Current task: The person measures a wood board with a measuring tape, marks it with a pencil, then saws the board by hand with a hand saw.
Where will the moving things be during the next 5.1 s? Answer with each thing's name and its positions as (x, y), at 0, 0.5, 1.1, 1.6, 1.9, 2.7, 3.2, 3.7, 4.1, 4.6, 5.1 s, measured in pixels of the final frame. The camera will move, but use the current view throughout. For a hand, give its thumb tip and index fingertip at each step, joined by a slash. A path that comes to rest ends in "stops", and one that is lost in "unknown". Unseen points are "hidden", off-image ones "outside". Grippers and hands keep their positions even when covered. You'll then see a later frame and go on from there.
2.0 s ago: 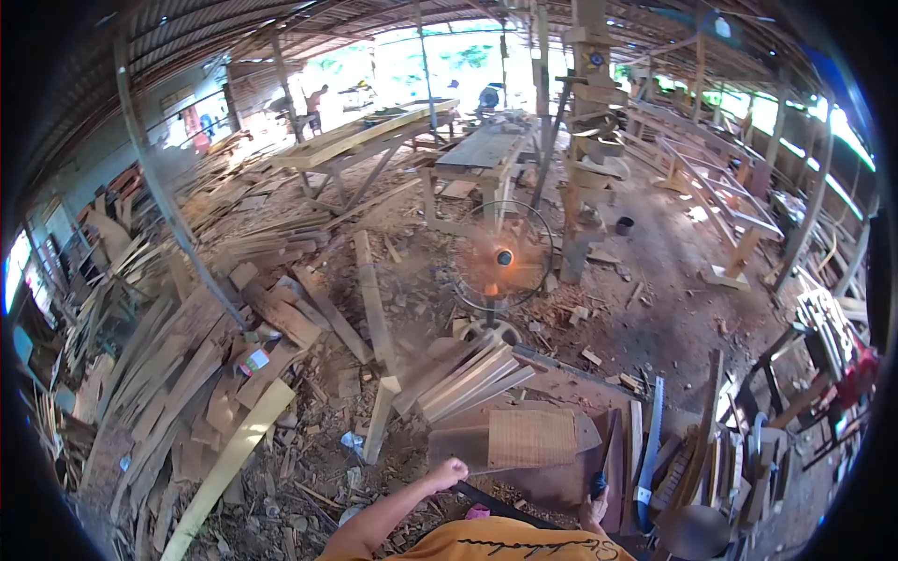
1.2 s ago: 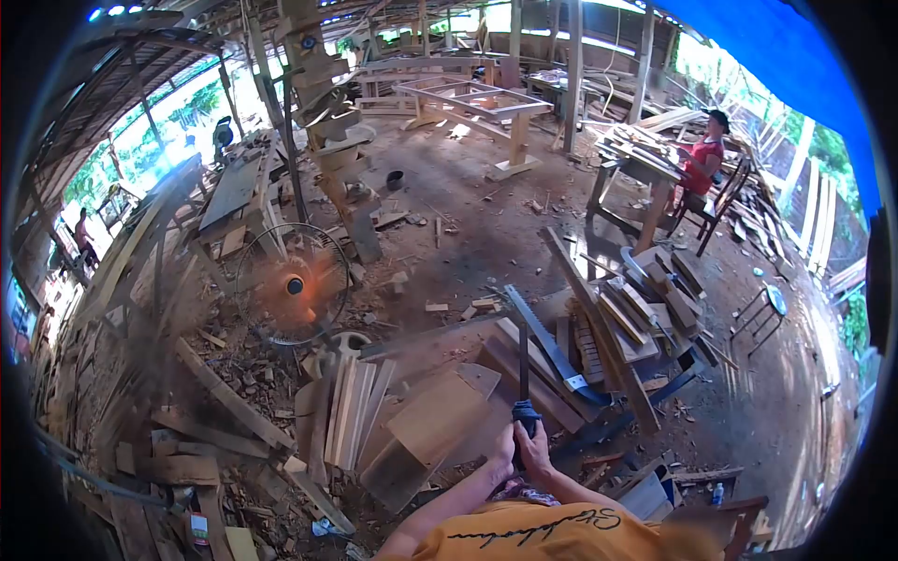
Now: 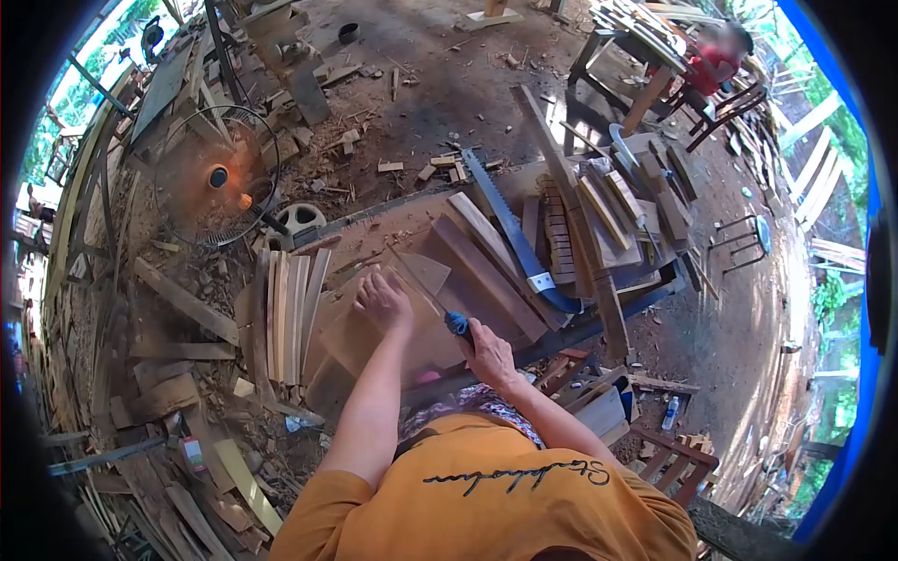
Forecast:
small hand saw with blue wrapped handle: (442, 309) (439, 310) (432, 305) (417, 289) (409, 285) (394, 270) (414, 292) (398, 276) (392, 270) (408, 286) (404, 279)
right hand: (460, 339)/(471, 328) (461, 341)/(467, 321) (455, 332)/(458, 316) (446, 320)/(449, 309) (433, 309)/(438, 300) (421, 297)/(423, 289) (441, 321)/(446, 312) (426, 306)/(428, 299) (419, 296)/(422, 289) (431, 309)/(435, 303) (425, 299)/(429, 294)

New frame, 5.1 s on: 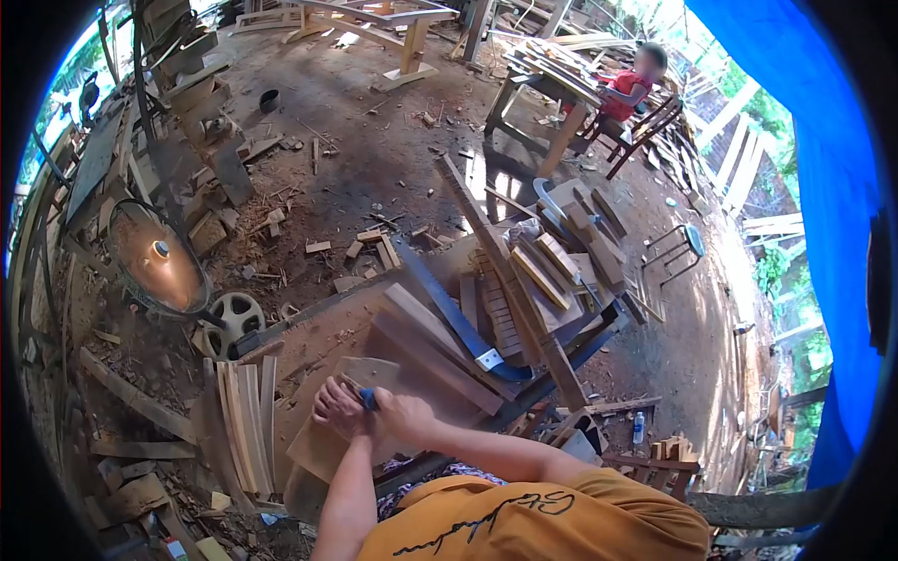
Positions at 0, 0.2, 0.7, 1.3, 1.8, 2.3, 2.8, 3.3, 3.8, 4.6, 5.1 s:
small hand saw with blue wrapped handle: (358, 390) (368, 399) (359, 394) (374, 402) (350, 388) (361, 393) (360, 394) (343, 379) (370, 399) (356, 389) (357, 386)
right hand: (383, 407)/(385, 401) (394, 418)/(396, 409) (385, 413)/(385, 404) (397, 425)/(398, 415) (378, 409)/(380, 399) (389, 412)/(391, 406) (391, 418)/(392, 407) (370, 408)/(376, 397) (399, 421)/(402, 412) (386, 416)/(387, 404) (384, 412)/(387, 403)

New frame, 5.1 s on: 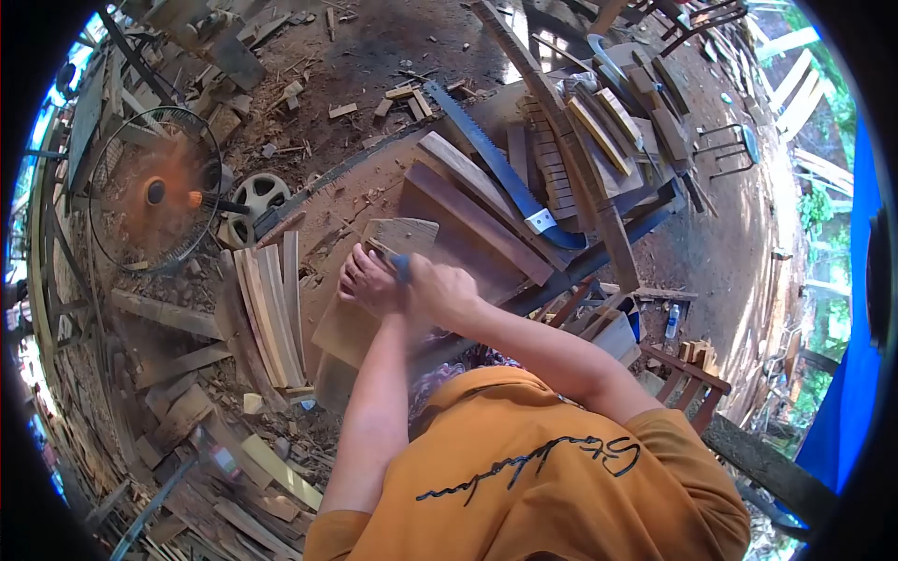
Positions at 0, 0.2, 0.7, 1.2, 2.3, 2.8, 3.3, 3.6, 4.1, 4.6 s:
small hand saw with blue wrapped handle: (387, 254) (388, 258) (385, 254) (405, 268) (493, 308) (435, 282) (439, 284) (443, 284) (423, 268) (440, 277)
wide light wood board: (361, 309) (360, 307) (360, 307) (362, 308) (373, 309) (369, 309) (376, 307) stops
right hand: (421, 284)/(424, 272) (423, 286)/(424, 275) (419, 282)/(423, 270) (438, 298)/(441, 286) (525, 343)/(534, 330) (466, 311)/(473, 295) (470, 307)/(475, 296) (473, 304)/(478, 295) (453, 289)/(459, 281) (469, 297)/(473, 289)

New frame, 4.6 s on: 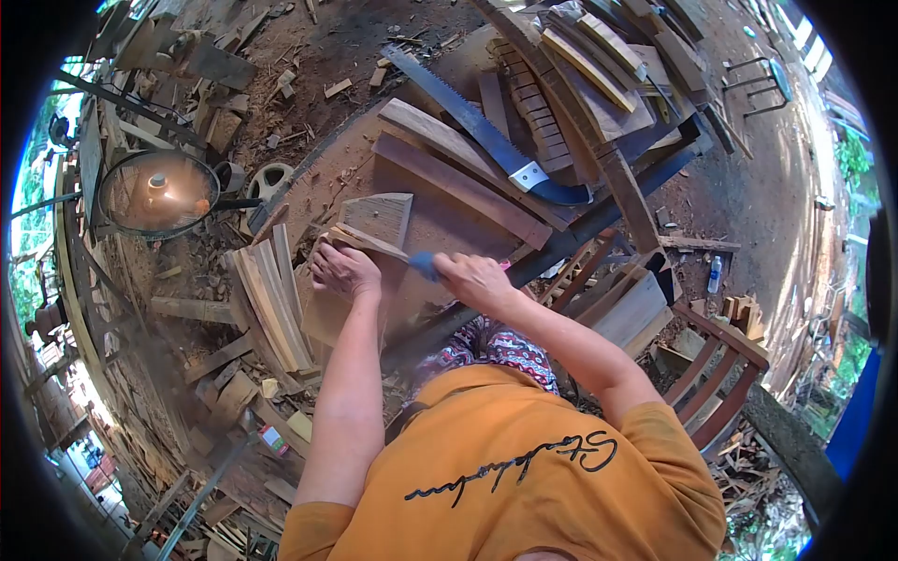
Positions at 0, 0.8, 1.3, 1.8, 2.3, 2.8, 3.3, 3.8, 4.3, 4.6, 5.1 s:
small hand saw with blue wrapped handle: (406, 257) (403, 256) (382, 247) (431, 266) (496, 261) (486, 260) (389, 262) (384, 277) (526, 143) (535, 85) (540, 95)
wide light wood board: (356, 292) (355, 292) (354, 290) (355, 290) (352, 292) (354, 298) (327, 305) (332, 312) stops
left hand: (337, 246)/(324, 243) (336, 249)/(323, 246) (336, 248)/(322, 245) (337, 245)/(322, 242) (368, 229)/(319, 227) (356, 261)/(323, 241) (361, 276)/(321, 260) (369, 278)/(337, 266) (367, 277)/(334, 259) stops
right hand: (440, 274)/(444, 265) (436, 273)/(440, 265) (422, 265)/(426, 257) (470, 287)/(471, 276) (517, 298)/(528, 290) (508, 304)/(515, 288) (433, 306)/(434, 281) (432, 316)/(435, 294) (549, 190)/(563, 167) (562, 131)/(571, 104) (533, 200)/(551, 172)

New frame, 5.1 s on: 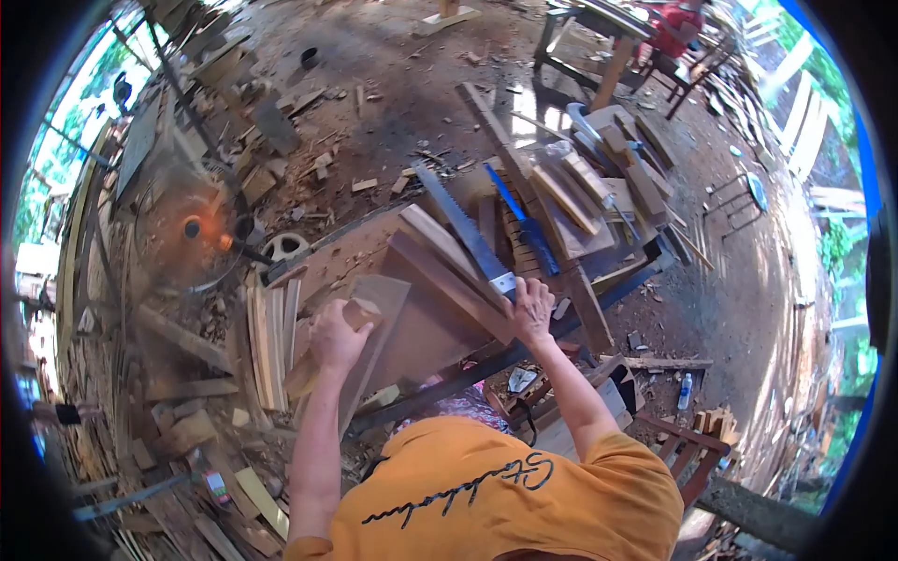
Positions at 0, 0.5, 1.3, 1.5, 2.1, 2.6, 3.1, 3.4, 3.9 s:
large hand saw with black handle: (470, 236) (466, 235) (381, 304) (384, 319) (378, 323) (366, 312) (375, 317) (365, 311) (380, 324)
left hand: (367, 325)/(345, 307) (356, 323)/(340, 294) (329, 284)/(335, 302) (327, 291)/(334, 306) (332, 296)/(334, 308) stops
right hand: (505, 299)/(521, 277) (503, 304)/(518, 280) (417, 355)/(423, 342) (413, 364)/(419, 345) (425, 376)/(428, 353) (410, 368)/(419, 354) (418, 367)/(430, 355) (408, 361)/(417, 347) (425, 377)/(435, 365)

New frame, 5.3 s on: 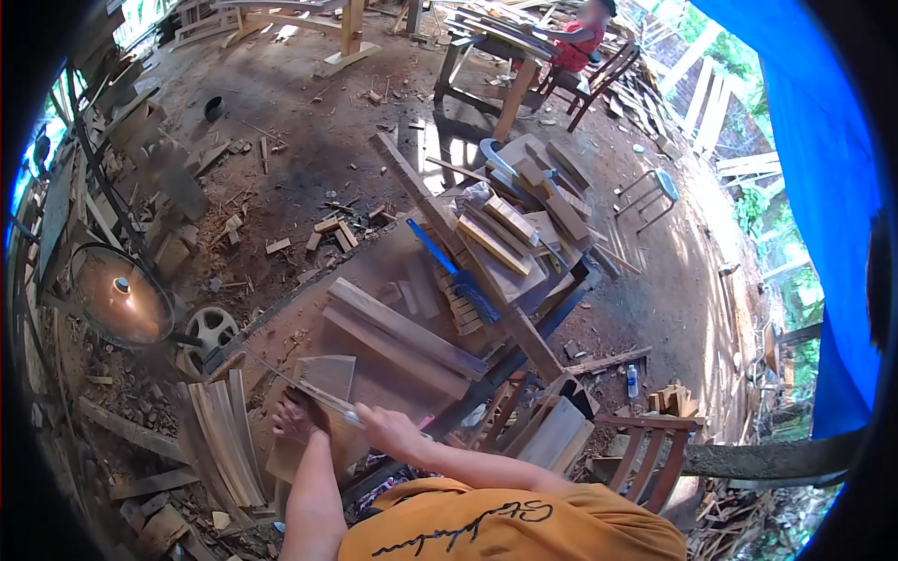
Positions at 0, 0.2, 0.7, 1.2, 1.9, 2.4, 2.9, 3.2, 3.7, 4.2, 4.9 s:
large hand saw with black handle: (316, 393) (326, 402) (341, 410) (322, 398) (337, 407) (322, 399) (311, 391) (321, 397) (306, 384) (302, 384) (325, 385)
right hand: (365, 426)/(365, 416) (386, 440)/(386, 429) (396, 447)/(401, 438) (359, 427)/(367, 419) (384, 442)/(389, 432) (364, 430)/(371, 421) (367, 429)/(370, 421) (375, 434)/(378, 422) (369, 426)/(370, 416) (370, 426)/(369, 416) (382, 428)/(390, 418)

